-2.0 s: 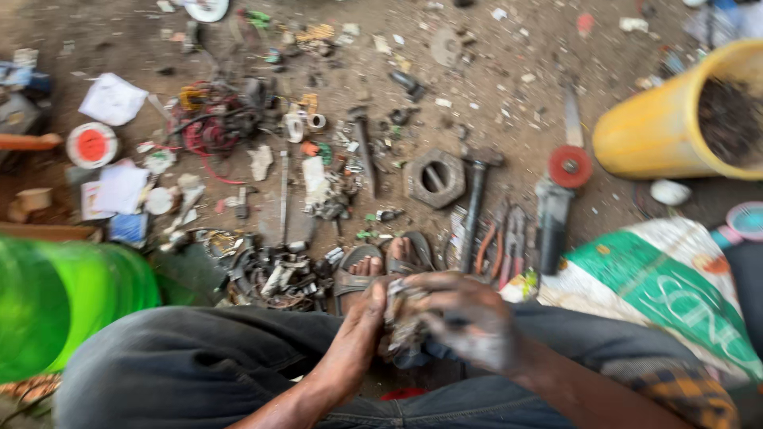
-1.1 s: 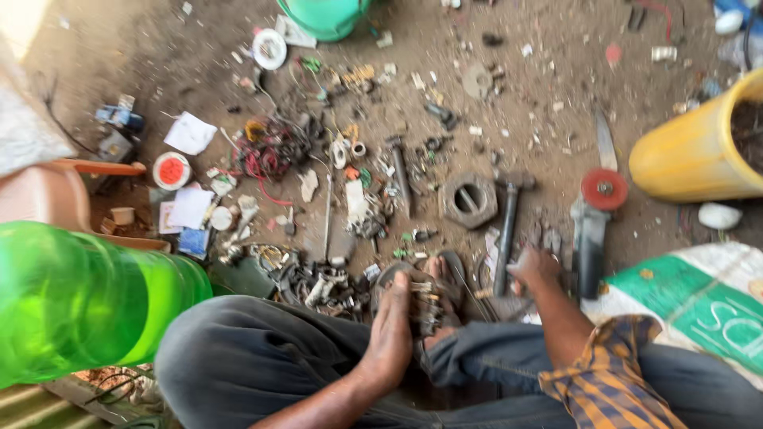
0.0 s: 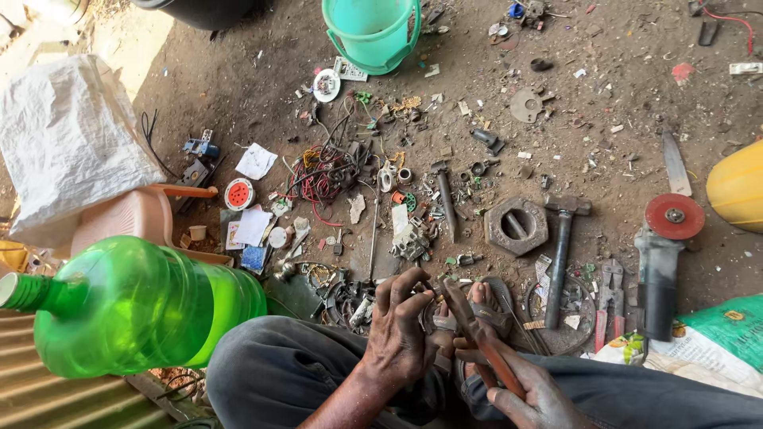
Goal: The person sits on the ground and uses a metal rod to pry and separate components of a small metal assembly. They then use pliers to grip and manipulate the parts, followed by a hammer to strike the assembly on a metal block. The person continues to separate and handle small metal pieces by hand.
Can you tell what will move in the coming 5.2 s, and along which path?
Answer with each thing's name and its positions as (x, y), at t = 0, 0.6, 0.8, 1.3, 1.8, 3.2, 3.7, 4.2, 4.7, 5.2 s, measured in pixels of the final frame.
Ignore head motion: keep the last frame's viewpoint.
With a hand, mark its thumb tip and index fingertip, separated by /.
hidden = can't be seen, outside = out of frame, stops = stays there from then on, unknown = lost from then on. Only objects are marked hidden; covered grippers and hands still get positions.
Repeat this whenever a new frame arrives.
small metal assembly: (429, 307) (428, 304) (429, 304) (428, 312) (422, 309) (446, 333) (448, 327) (439, 324) (433, 322) (433, 315)
orange-handled pliers: (479, 334) (481, 335) (483, 336) (478, 347) (469, 343) (498, 353) (500, 348) (496, 347) (497, 351) (487, 343)
left hand: (454, 332)/(426, 291) (450, 324)/(433, 289) (449, 324)/(435, 289) (455, 332)/(428, 271) (407, 293)/(429, 291) (483, 374)/(441, 303) (480, 363)/(442, 298) (474, 356)/(434, 298) (472, 362)/(431, 296) (421, 318)/(434, 299)
right hand: (493, 388)/(481, 335) (502, 391)/(479, 350) (494, 382)/(477, 350) (475, 383)/(474, 347) (475, 381)/(476, 345) (507, 389)/(497, 353) (507, 384)/(499, 350) (502, 381)/(486, 353) (494, 391)/(483, 355) (489, 381)/(486, 352)

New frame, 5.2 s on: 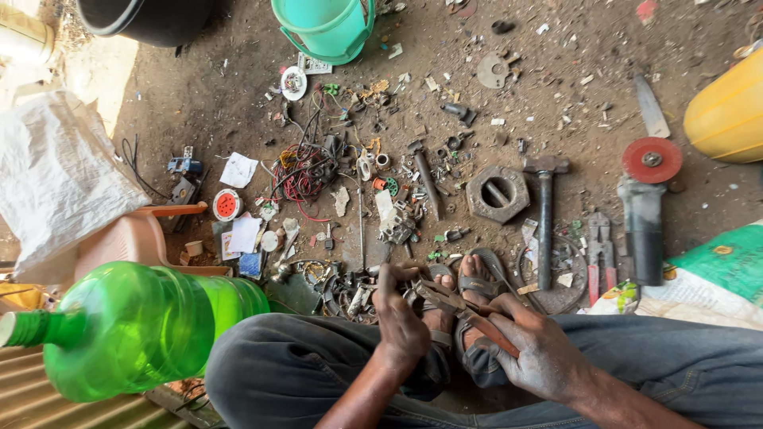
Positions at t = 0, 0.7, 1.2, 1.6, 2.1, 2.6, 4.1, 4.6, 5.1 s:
small metal assembly: (412, 294) (447, 283) (431, 317) (447, 288) (447, 321) (442, 313) (444, 287) (441, 279) (428, 272)
orange-handled pliers: (466, 313) (509, 288) (490, 324) (511, 303) (505, 304) (499, 315) (499, 298) (509, 287) (515, 284)
left hand: (398, 299)/(415, 279) (475, 338)/(419, 252) (430, 293)/(437, 322) (467, 323)/(432, 254) (415, 273)/(457, 281) (431, 279)/(455, 296) (434, 270)/(449, 277) (443, 281)/(453, 274) (450, 292)/(433, 244)
right hand: (478, 349)/(472, 322) (519, 313)/(518, 291) (510, 340)/(515, 319) (515, 329)/(518, 306) (520, 324)/(528, 308) (513, 331)/(517, 311) (514, 323)/(510, 300) (519, 311)/(517, 290) (524, 314)/(512, 283)

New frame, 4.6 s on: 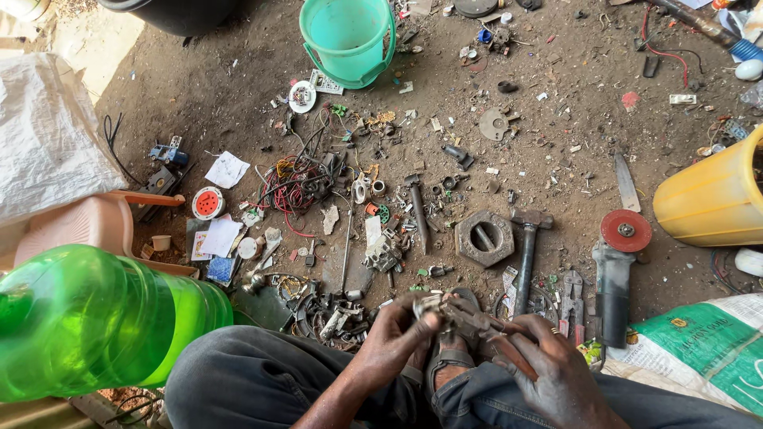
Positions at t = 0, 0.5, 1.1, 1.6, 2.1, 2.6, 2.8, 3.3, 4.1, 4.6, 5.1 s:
small metal assembly: (430, 313) (422, 304) (428, 307) (426, 320) (425, 321) (416, 325) (419, 316) (415, 328) (418, 288) (448, 307) (456, 336)
orange-handled pliers: (492, 330) (498, 327) (491, 331) (488, 331) (490, 334) (486, 331) (487, 330) (481, 339) (504, 297) hidden hidden
left hand: (434, 315)/(441, 309) (443, 327)/(428, 277) (445, 340)/(429, 272) (440, 346)/(427, 286) (413, 306)/(428, 307) (406, 294)/(420, 327) (419, 309)/(417, 306) (396, 302)/(431, 321) (411, 301)/(409, 275) (429, 328)/(426, 288) (444, 352)/(452, 322)
right hand: (499, 356)/(499, 334) (504, 360)/(495, 327) (504, 364)/(495, 335) (519, 368)/(487, 335) (504, 367)/(491, 336) (517, 361)/(489, 329) (521, 364)/(488, 331) (500, 369)/(487, 343) (517, 329)/(513, 305) (475, 324)/(472, 318) (472, 337)/(464, 334)

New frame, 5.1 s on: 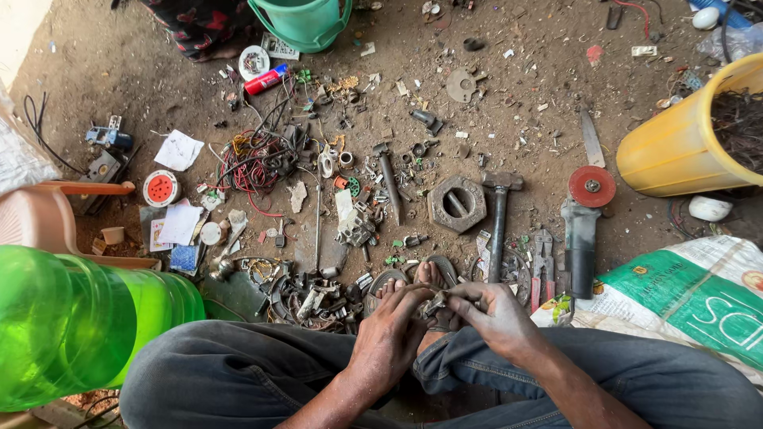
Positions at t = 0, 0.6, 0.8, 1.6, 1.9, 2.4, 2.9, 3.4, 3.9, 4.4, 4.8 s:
small metal assembly: (434, 305) (429, 309) (430, 309) (418, 299) (432, 308) (437, 320) (443, 322) (444, 324) (444, 328) (442, 321) (443, 322)
left hand: (423, 322)/(429, 292) (428, 328)/(425, 293) (431, 325)/(425, 287) (425, 312)/(422, 299) (433, 323)/(441, 315) (446, 347)/(445, 313) (447, 345)/(452, 319) (446, 345)/(452, 324) (448, 349)/(453, 325) (444, 335)/(450, 325) (441, 332)/(451, 326)
right hand: (450, 304)/(442, 301) (446, 310)/(443, 302) (447, 308)/(447, 306) (462, 303)/(469, 291) (449, 312)/(446, 280) (446, 332)/(436, 293) (453, 335)/(447, 301) (459, 338)/(453, 303) (458, 332)/(453, 312) (458, 328)/(448, 295) (455, 336)/(448, 303)

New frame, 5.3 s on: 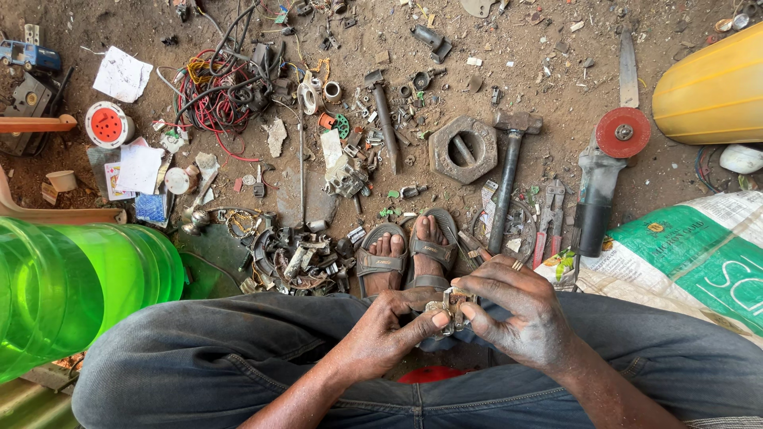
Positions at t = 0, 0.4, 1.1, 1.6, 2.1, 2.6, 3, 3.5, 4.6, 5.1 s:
left hand: (447, 317)/(453, 321) (448, 318)/(457, 317) (449, 317)/(456, 307) (452, 320)/(456, 312) (442, 309)/(438, 330) (410, 274)/(457, 302) (413, 284)/(448, 303) (450, 314)/(464, 301) (450, 315)/(459, 290) (443, 305)/(454, 292)
right hand: (460, 313)/(458, 284) (464, 299)/(463, 285) (460, 318)/(457, 283) (464, 297)/(467, 291) (460, 295)/(462, 292) (468, 293)/(466, 283) (473, 292)/(466, 279) (462, 308)/(453, 289) (459, 311)/(455, 298) (448, 309)/(460, 305)

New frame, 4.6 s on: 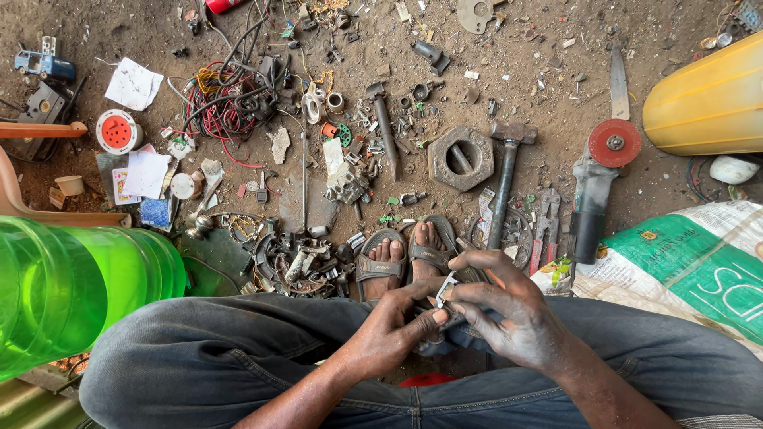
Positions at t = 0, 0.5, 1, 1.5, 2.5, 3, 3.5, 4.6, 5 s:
small metal assembly: (444, 300) (442, 299) (457, 293) (493, 168) (469, 162) stops
dark steel hammer: (505, 180) (505, 180) (505, 180) (505, 180) (505, 178) (540, 159) (505, 172) (491, 187) (583, 155)
left hand: (447, 314)/(456, 291) (440, 305)/(451, 294) (445, 304)/(438, 280) (410, 296)/(404, 279) (398, 287)/(395, 273) (404, 285)/(400, 272) (398, 273)/(394, 262) (396, 269)/(391, 258) (396, 279)/(392, 268)
right hand: (455, 311)/(451, 298) (445, 310)/(457, 306) (468, 306)/(463, 277) (496, 173)/(492, 156) (488, 213)/(512, 197) (530, 215)/(527, 227) (501, 212)/(503, 222) (506, 212)/(517, 221) (549, 212)/(549, 215)

